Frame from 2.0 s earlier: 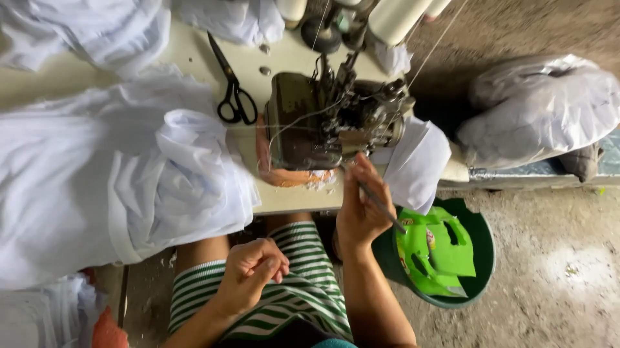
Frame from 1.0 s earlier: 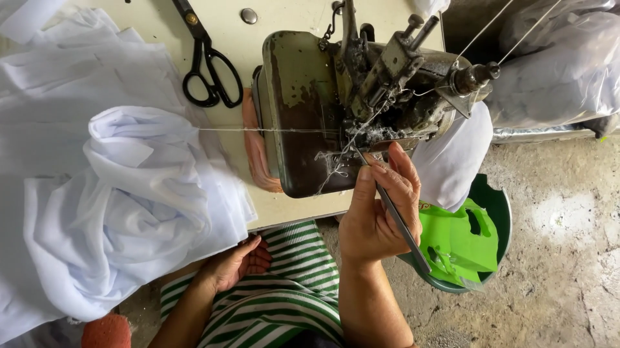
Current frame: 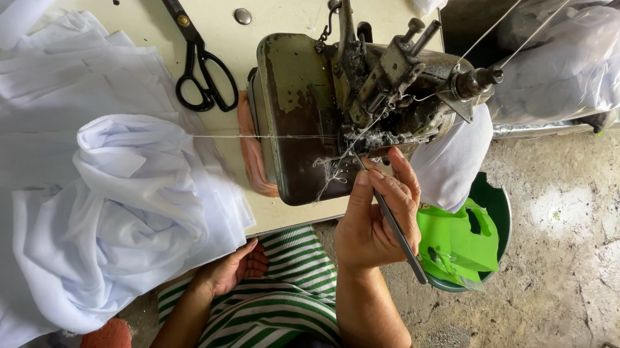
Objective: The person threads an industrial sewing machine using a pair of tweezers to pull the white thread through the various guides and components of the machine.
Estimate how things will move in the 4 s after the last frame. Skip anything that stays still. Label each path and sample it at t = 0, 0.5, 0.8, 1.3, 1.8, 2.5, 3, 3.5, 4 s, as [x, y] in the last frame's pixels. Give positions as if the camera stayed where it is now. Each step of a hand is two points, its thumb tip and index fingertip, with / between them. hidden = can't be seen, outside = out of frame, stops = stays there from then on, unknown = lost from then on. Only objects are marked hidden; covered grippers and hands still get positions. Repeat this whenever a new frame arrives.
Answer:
white thread: [347, 150] [343, 152] [340, 151] [338, 153] [334, 150] [328, 147] [324, 157] [336, 144] [343, 146]
left hand: [256, 238]/[263, 252] [256, 238]/[262, 252] [256, 238]/[262, 252] [255, 238]/[262, 251] [255, 239]/[262, 251] [255, 238]/[262, 252] [259, 295]/[268, 304] [315, 151]/[333, 140] [324, 156]/[339, 145]

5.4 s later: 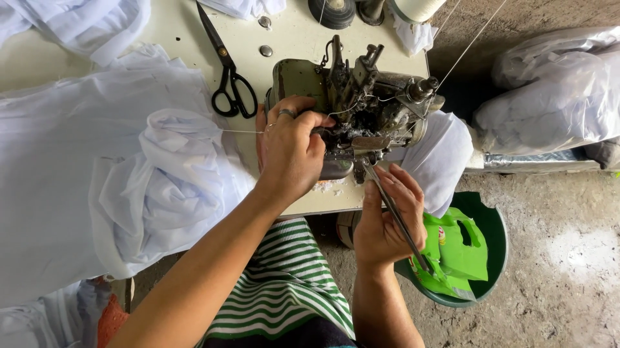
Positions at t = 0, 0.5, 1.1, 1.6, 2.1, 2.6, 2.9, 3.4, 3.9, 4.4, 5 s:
metal tweezers: [396, 216] [408, 173] [380, 133] [352, 115] [362, 114] [372, 125] [372, 132] [382, 140] [435, 221] [415, 185] [361, 115]
white thread: [341, 113] [338, 122] [335, 128] [330, 142] [329, 129] [329, 117] [332, 123] [326, 117] [329, 119] [341, 127] [334, 138]
left hand: [314, 136]/[330, 125] [314, 147]/[324, 141] [323, 161]/[330, 147] [327, 167]/[332, 147] [322, 163]/[329, 147] [315, 115]/[319, 103] [330, 129]/[326, 107] [318, 115]/[315, 116] [313, 127]/[311, 101] [331, 162]/[327, 161] [337, 178]/[332, 159]
right hand: [367, 180]/[378, 182] [384, 151]/[387, 148] [347, 121]/[356, 126] [337, 117]/[347, 120] [347, 113]/[349, 119] [346, 116]/[351, 123] [343, 115]/[346, 123] [352, 127]/[355, 127] [404, 191]/[413, 195] [391, 162]/[399, 164] [342, 119]/[351, 121]

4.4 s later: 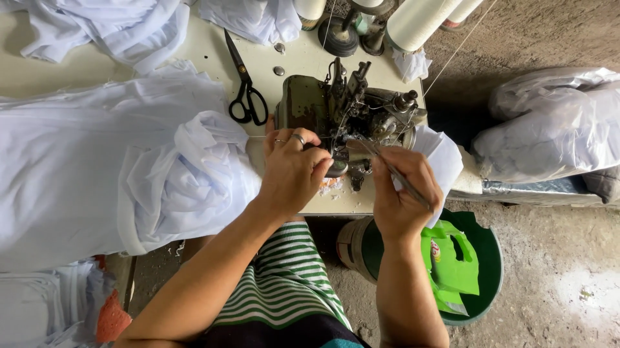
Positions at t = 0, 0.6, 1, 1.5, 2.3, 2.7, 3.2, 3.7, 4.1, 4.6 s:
metal tweezers: [395, 174] [353, 116] [352, 115] [350, 112] [343, 110] [344, 112] [352, 128] [348, 125] [365, 134] [364, 181]
white thread: [338, 131] [332, 141] [305, 134] [295, 143] [324, 139] [326, 142] [328, 137] [328, 142] [333, 139] [335, 139]
left hand: [328, 161]/[325, 160] [333, 176]/[329, 159] [332, 192]/[324, 164] [276, 153]/[271, 158] [309, 163]/[321, 142] [313, 169]/[322, 148] [311, 167]/[321, 147] [319, 174]/[327, 152] [318, 172]/[328, 150] [322, 181]/[329, 154]
right hand: [375, 153]/[382, 156] [337, 120]/[344, 120] [338, 118]/[344, 121] [333, 114]/[340, 118] [333, 114]/[342, 118] [334, 117]/[341, 119] [337, 123]/[343, 126] [334, 126]/[340, 127] [343, 126]/[348, 130] [351, 157]/[357, 161]

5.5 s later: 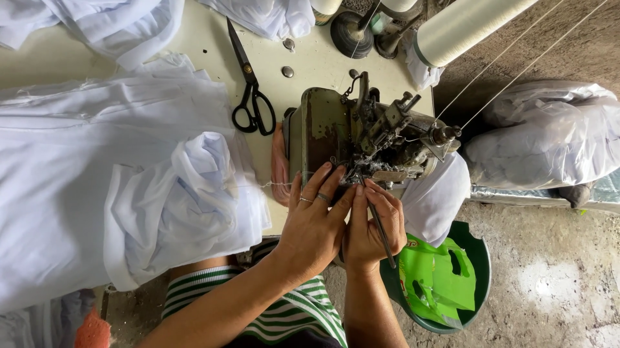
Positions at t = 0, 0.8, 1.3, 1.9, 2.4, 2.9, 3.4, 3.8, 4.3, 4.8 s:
metal tweezers: [378, 222] [393, 221] [418, 220] [426, 262] [423, 345] [401, 330] [416, 251] [402, 216] [400, 209] [401, 210]
white thread: [355, 166] [360, 162] [368, 172] [353, 175] [366, 197] [362, 197] [366, 146] [347, 142] [340, 151] [344, 150]
left hand: [341, 212]/[358, 187] [335, 211]/[353, 189] [342, 198]/[349, 184] [328, 213]/[331, 206] [309, 260]/[314, 256] [319, 234]/[328, 238] [339, 216]/[357, 180] [331, 198]/[323, 164] [318, 204]/[323, 176] [318, 201]/[323, 180]
right hand: [358, 183]/[364, 192] [370, 183]/[374, 191] [392, 207]/[405, 206] [383, 243]/[402, 236] [377, 336]/[400, 322] [357, 296]/[374, 309] [376, 213]/[388, 218] [376, 183]/[382, 185] [373, 178]/[379, 179] [372, 176]/[376, 178]

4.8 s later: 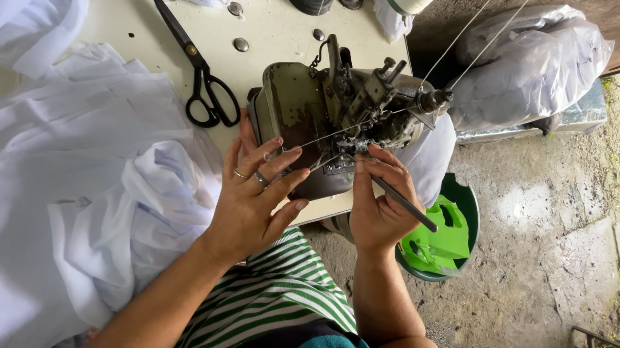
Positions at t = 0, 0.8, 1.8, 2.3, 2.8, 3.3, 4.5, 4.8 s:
white thread: [325, 138] [324, 140] [319, 140] [314, 131] [324, 136] [327, 142] [330, 146] [329, 148]
left hand: [306, 201]/[307, 175] [305, 203]/[307, 179] [302, 201]/[297, 189] [282, 120]/[275, 99] [305, 148]/[295, 148] [308, 154]/[297, 165] [308, 154]/[315, 145] [307, 154]/[315, 145]

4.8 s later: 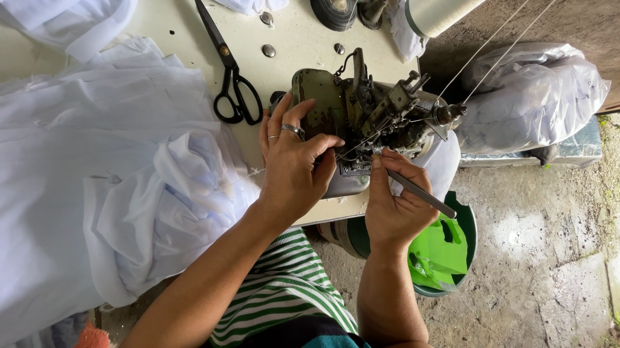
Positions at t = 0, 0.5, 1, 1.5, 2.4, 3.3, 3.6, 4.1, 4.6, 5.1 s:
metal tweezers: [412, 188] [412, 187] [409, 186] [407, 188] [405, 190] [402, 192] [402, 190] [402, 190] [430, 203] [413, 199]
white thread: [353, 149] [352, 149] [356, 146] [364, 140] [368, 138] [364, 139] [365, 138] [367, 142] [367, 134] [362, 133]
left hand: [331, 153]/[340, 146] [331, 154]/[340, 147] [333, 158]/[346, 150] [340, 162]/[352, 152] [349, 162]/[358, 152] [339, 168]/[351, 150] [340, 168]/[350, 151] [346, 171]/[354, 153] [347, 165]/[358, 151] [337, 144]/[341, 130]
right hand: [375, 158]/[382, 163] [376, 158]/[383, 163] [375, 158]/[382, 162] [375, 157]/[381, 163] [377, 155]/[382, 162] [374, 158]/[381, 163] [372, 158]/[379, 163] [375, 157]/[381, 162] [395, 166]/[406, 174] [381, 162]/[393, 171]

